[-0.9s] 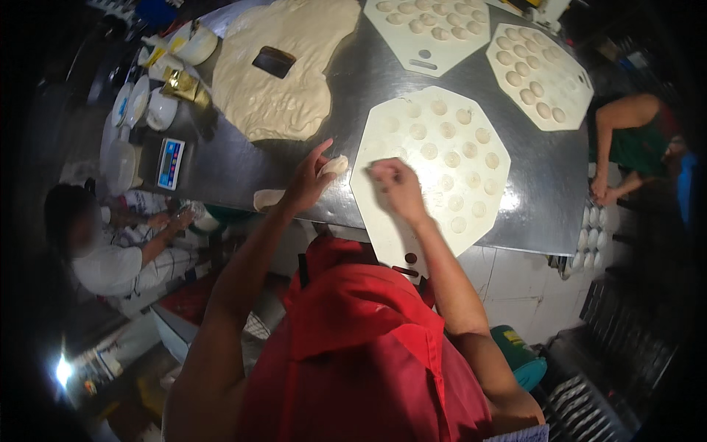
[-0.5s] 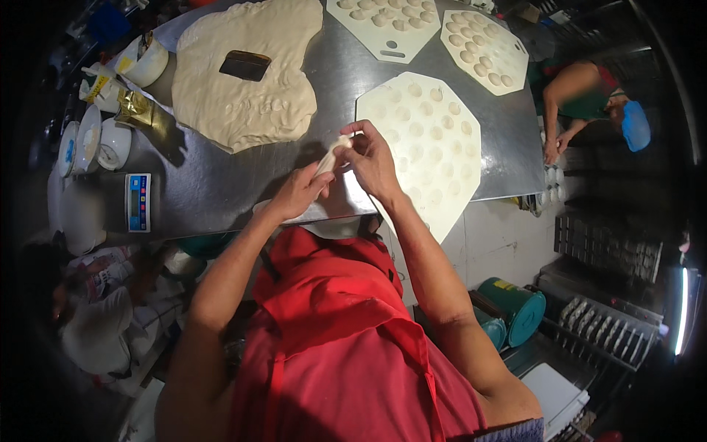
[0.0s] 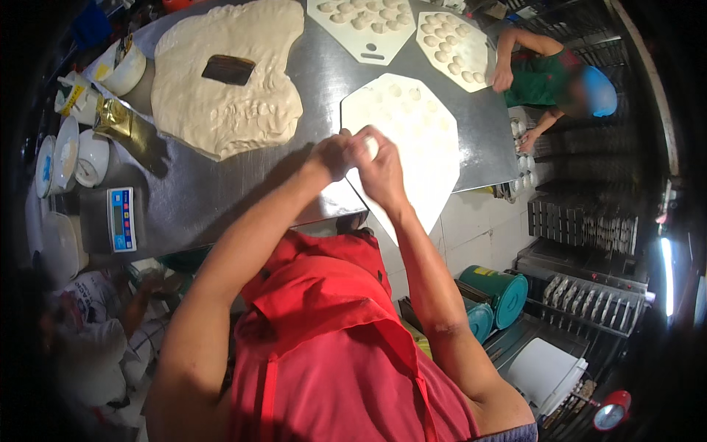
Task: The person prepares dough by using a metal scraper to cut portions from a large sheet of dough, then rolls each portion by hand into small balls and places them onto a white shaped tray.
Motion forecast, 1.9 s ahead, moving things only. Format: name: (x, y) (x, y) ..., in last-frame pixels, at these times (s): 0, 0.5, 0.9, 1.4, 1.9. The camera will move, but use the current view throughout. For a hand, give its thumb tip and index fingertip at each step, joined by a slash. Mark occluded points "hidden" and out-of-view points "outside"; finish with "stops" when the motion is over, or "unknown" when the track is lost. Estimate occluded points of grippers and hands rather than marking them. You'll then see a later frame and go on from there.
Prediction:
long strip of dough: (335, 158) (351, 145) (358, 147) (342, 153) (356, 153)
small dough ball: (369, 147) (389, 98) (381, 99) stops
small dough ball: hidden hidden hidden (385, 135) (401, 93)
left hand: (352, 153)/(347, 148) (353, 146)/(349, 122) (355, 163)/(350, 161) (364, 136)/(359, 131) (364, 148)/(358, 126)
right hand: (349, 140)/(351, 149) (383, 101)/(389, 94) (374, 133)/(374, 129) (368, 136)/(368, 131) (387, 106)/(389, 100)

